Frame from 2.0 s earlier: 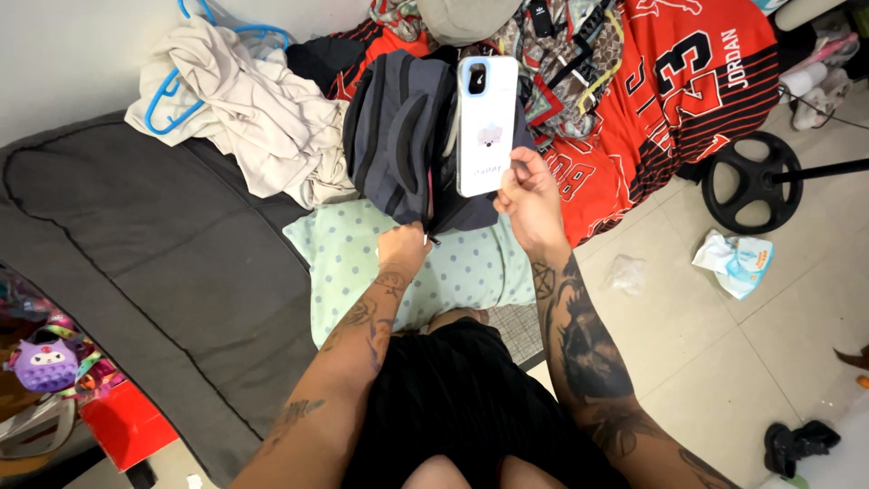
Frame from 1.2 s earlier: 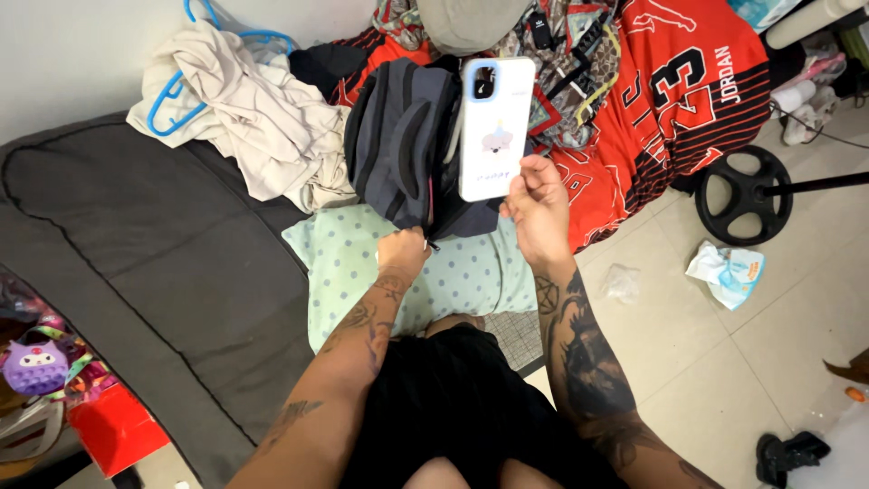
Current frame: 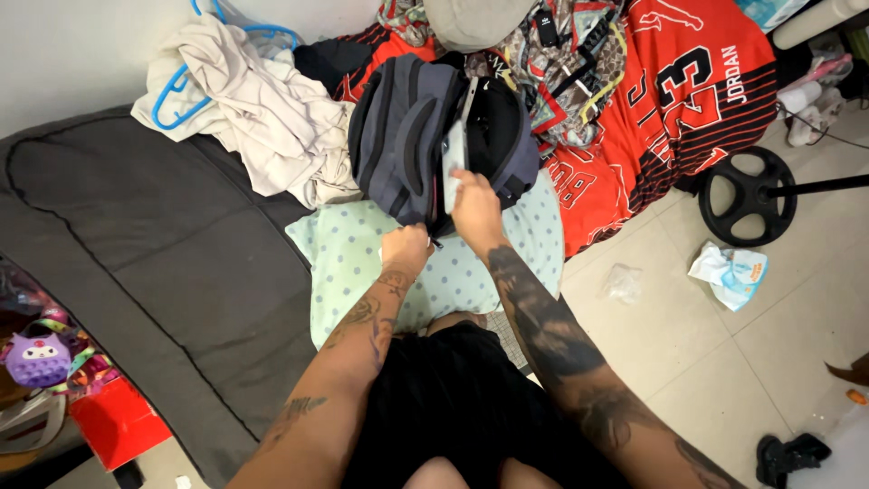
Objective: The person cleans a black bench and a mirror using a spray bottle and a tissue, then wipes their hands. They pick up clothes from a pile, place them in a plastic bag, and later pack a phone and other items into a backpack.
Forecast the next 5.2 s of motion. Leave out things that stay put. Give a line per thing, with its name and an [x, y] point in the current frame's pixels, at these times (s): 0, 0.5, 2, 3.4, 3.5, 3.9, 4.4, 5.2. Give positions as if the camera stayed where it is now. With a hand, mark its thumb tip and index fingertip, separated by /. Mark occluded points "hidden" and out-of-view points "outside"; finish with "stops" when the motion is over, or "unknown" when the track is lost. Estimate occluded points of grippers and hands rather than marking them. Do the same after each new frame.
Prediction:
navy-grey backpack: [437, 143] [438, 142] [436, 144] [440, 134] [437, 132] [429, 127] [428, 89] [429, 119]
left hand: [430, 245]/[419, 239] [430, 245]/[419, 240] [429, 250]/[417, 242] [433, 242]/[423, 235] [434, 239]/[424, 234] [427, 232]/[417, 226] [484, 98]/[464, 95] [474, 154]/[467, 158]
right hand: [463, 188]/[457, 174] [454, 194]/[452, 172] [449, 174]/[465, 152] [431, 231]/[440, 241] [435, 224]/[441, 226] [493, 98]/[489, 101] [486, 61]/[485, 62] [476, 71]/[479, 72]

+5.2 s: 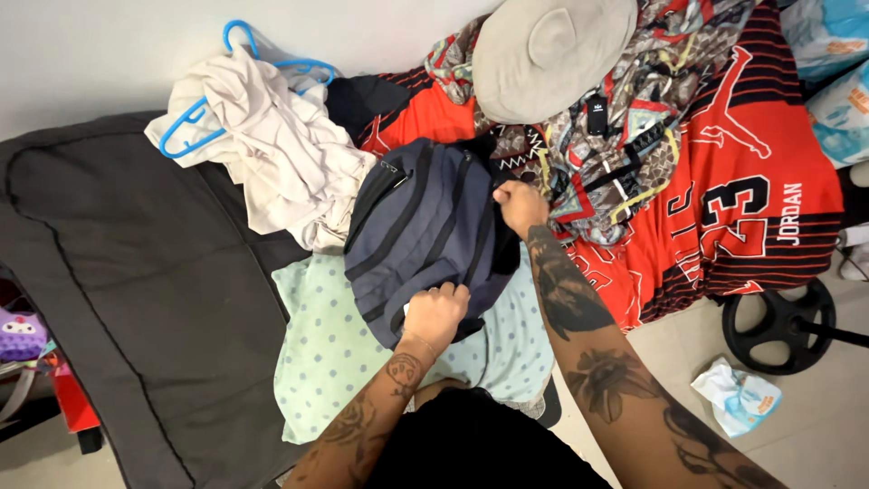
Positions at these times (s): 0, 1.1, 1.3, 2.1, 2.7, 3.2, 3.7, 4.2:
navy-grey backpack: [432, 238] [421, 242] [413, 248] [421, 248] [444, 255] [433, 251] [433, 245] [431, 236]
left hand: [465, 299]/[456, 303] [460, 324]/[461, 321] [460, 312]/[455, 312] [392, 208]/[381, 205] [375, 201]/[369, 184] [385, 245]/[381, 232] [361, 318]/[370, 294] [381, 322]/[373, 288]
right hand: [498, 190]/[501, 190] [463, 168]/[465, 163] [447, 194]/[450, 188] [369, 314]/[371, 315] [442, 317]/[458, 319] [385, 330]/[368, 309] [381, 321]/[374, 317] [377, 317]/[368, 309]

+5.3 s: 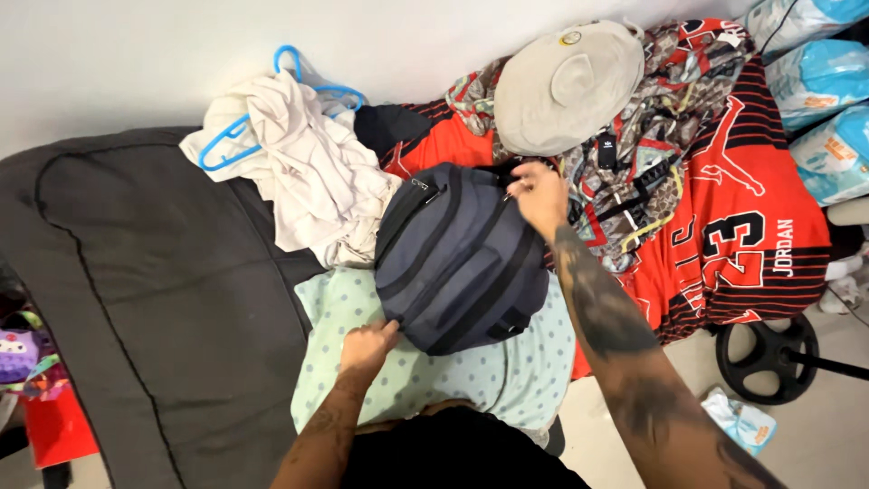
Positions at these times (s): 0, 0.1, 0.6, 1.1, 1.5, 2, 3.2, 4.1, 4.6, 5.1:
navy-grey backpack: [462, 258] [460, 251] [459, 250] [449, 259] [433, 256] [440, 305] outside outside outside outside
left hand: [397, 335]/[395, 325] [396, 324]/[394, 317] [499, 275]/[467, 265] [465, 321]/[447, 295] [438, 343]/[420, 322] [370, 348]/[353, 325] outside outside outside outside
right hand: [511, 189]/[512, 178] [510, 181]/[512, 172] [491, 210]/[493, 200] [479, 201]/[491, 188] [483, 240]/[513, 244] [495, 272]/[522, 273] [865, 437]/outside outside outside outside

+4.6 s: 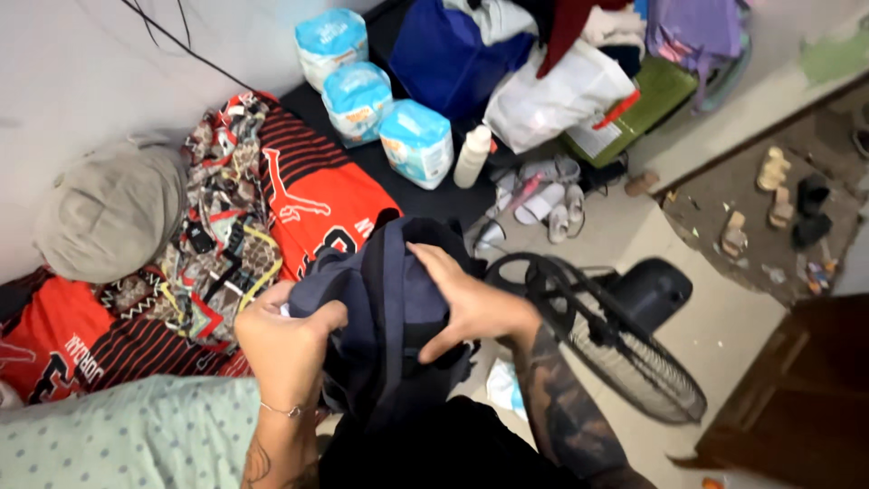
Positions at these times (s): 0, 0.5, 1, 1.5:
navy-grey backpack: [384, 315] [393, 166] [401, 76] outside
left hand: [339, 305]/[327, 296] [422, 157]/[390, 164] [385, 74]/[366, 74] outside
right hand: [426, 360]/[409, 243] [397, 155]/[445, 97] [374, 82]/[397, 71] outside

